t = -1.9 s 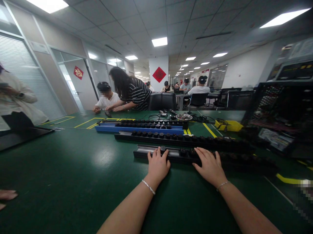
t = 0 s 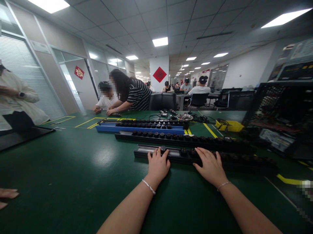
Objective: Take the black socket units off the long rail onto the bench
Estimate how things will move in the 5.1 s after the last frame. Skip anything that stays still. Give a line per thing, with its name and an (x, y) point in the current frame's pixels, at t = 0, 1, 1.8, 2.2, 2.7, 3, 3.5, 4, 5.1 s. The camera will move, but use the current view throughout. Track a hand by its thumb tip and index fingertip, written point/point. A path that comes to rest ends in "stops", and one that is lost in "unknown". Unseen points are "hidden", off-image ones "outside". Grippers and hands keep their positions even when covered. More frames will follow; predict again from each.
left hand: (168, 160)/(168, 150) (168, 160)/(167, 149) (167, 158)/(166, 150) (167, 158)/(166, 150) (166, 157)/(166, 150) (167, 157)/(166, 150) (167, 159)/(166, 149) (167, 157)/(165, 149) (165, 155)/(164, 149)

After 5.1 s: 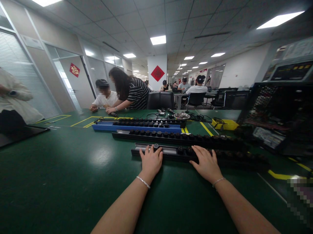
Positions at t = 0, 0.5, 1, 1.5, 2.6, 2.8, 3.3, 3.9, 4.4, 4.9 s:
left hand: (162, 153)/(161, 148) (163, 153)/(161, 148) (161, 152)/(161, 148) (160, 152)/(160, 148) (158, 151)/(158, 147) stops

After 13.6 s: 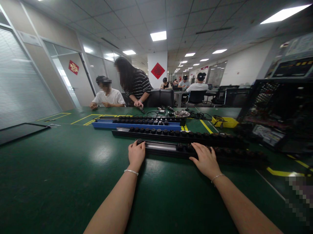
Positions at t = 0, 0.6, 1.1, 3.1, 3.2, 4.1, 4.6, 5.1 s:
black socket unit: (140, 142) (140, 141) (138, 141) hidden hidden (114, 147) stops

